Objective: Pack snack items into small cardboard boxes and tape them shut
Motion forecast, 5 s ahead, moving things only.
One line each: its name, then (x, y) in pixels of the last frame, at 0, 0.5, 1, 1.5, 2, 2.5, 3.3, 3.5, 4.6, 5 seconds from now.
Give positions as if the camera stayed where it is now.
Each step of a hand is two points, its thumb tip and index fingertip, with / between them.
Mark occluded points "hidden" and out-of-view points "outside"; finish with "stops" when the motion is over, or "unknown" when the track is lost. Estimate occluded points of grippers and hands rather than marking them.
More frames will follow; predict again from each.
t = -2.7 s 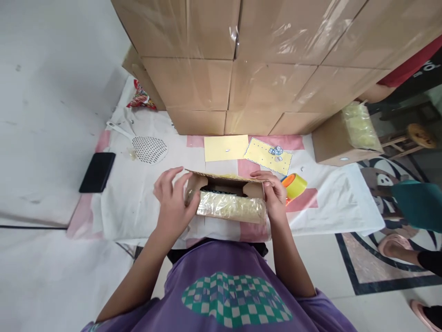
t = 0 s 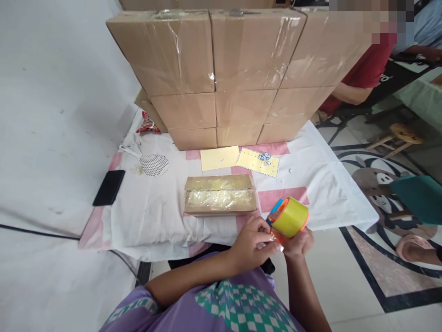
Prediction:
orange and blue tape dispenser: (280, 207) (286, 219) (306, 214) (278, 193) stops
small sticker: hidden hidden hidden hidden hidden hidden hidden hidden (275, 157) (259, 194)
left hand: (282, 243)/(276, 251) (265, 245)/(265, 254) (225, 228)/(228, 228) (199, 206)/(195, 196) (187, 209)/(173, 187) (204, 207)/(204, 202) (206, 210)/(204, 205) (206, 211)/(204, 205) unknown

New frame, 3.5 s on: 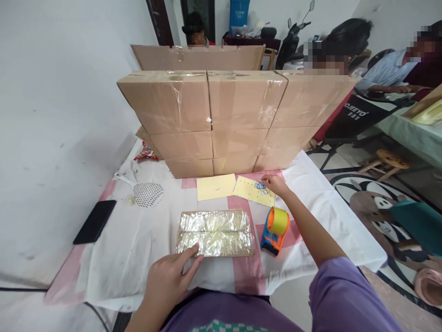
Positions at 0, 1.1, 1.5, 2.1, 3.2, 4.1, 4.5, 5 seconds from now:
small sticker: hidden (270, 194) (256, 233) (255, 237) (250, 239) (247, 238) stops
right hand: (264, 181)/(261, 183) (269, 196)/(276, 201) (260, 227)/(256, 231) (258, 236)/(252, 234) (252, 232)/(250, 242) (250, 238)/(243, 243) (249, 236)/(243, 246) (247, 240)/(243, 235)

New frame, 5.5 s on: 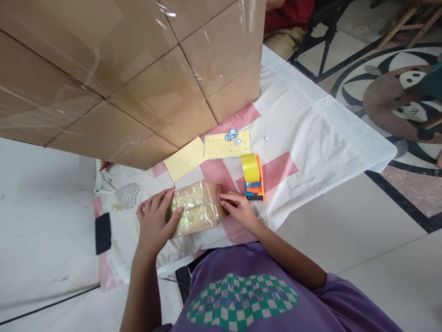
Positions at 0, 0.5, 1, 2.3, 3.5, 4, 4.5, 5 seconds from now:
small cardboard box with taped flaps: (191, 208) (184, 211) (184, 208) (183, 209) (182, 209) (181, 205) (278, 100) (298, 73)
small sticker: (219, 198) (226, 186) (225, 183) (220, 201) (219, 206) (218, 201) hidden hidden
left hand: (178, 206)/(176, 188) (135, 228)/(135, 216) (141, 229)/(140, 218) (148, 222)/(147, 213) (154, 222)/(146, 210) (149, 218)/(150, 205) (225, 77)/(226, 80) (267, 86)/(267, 81)
right hand: (220, 201)/(215, 197) (232, 199)/(223, 186) (234, 197)/(224, 189) (224, 211)/(218, 199) (225, 207)/(223, 201) (216, 224)/(220, 181) (283, 153)/(383, 89) (288, 111)/(345, 75)

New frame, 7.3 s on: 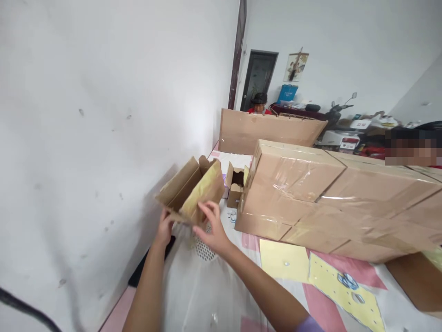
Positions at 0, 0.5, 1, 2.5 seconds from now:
small cardboard box with taped flaps: (193, 191) outside outside (301, 330)
red snack packet: hidden hidden (267, 257) (295, 316)
right hand: (194, 230)/(197, 204) outside outside outside/(353, 311)

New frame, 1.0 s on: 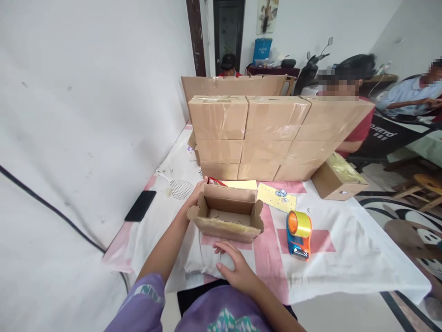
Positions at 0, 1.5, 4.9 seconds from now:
orange and blue tape dispenser: (299, 233) (299, 233) (292, 249)
small cardboard box with taped flaps: (227, 214) (230, 209) (231, 226)
red snack packet: (215, 182) (227, 204) hidden
left hand: (212, 175)/(215, 179) (204, 212)/(198, 198) unknown
right hand: (219, 266)/(213, 245) (255, 212)/(261, 194) (295, 244)/(290, 241)

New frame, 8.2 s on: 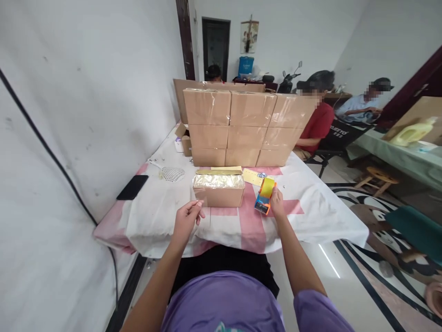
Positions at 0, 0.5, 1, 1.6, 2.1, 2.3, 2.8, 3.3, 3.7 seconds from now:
small sticker: hidden hidden hidden hidden hidden hidden (266, 173) (259, 181) (245, 188)
left hand: (202, 203)/(204, 204) (208, 196)/(209, 196) (199, 177)/(196, 172) (201, 180)/(192, 180) (202, 180)/(196, 190) (201, 180)/(196, 191) (199, 182)/(196, 192) (197, 181)/(191, 192) (198, 182)/(191, 193)
right hand: (273, 185)/(263, 191) (224, 191)/(226, 183) (204, 168)/(205, 172) (202, 175)/(206, 169) (264, 171)/(266, 173) (268, 175)/(267, 173) (266, 172)/(264, 174) (260, 178)/(257, 181) (247, 190)/(245, 188)

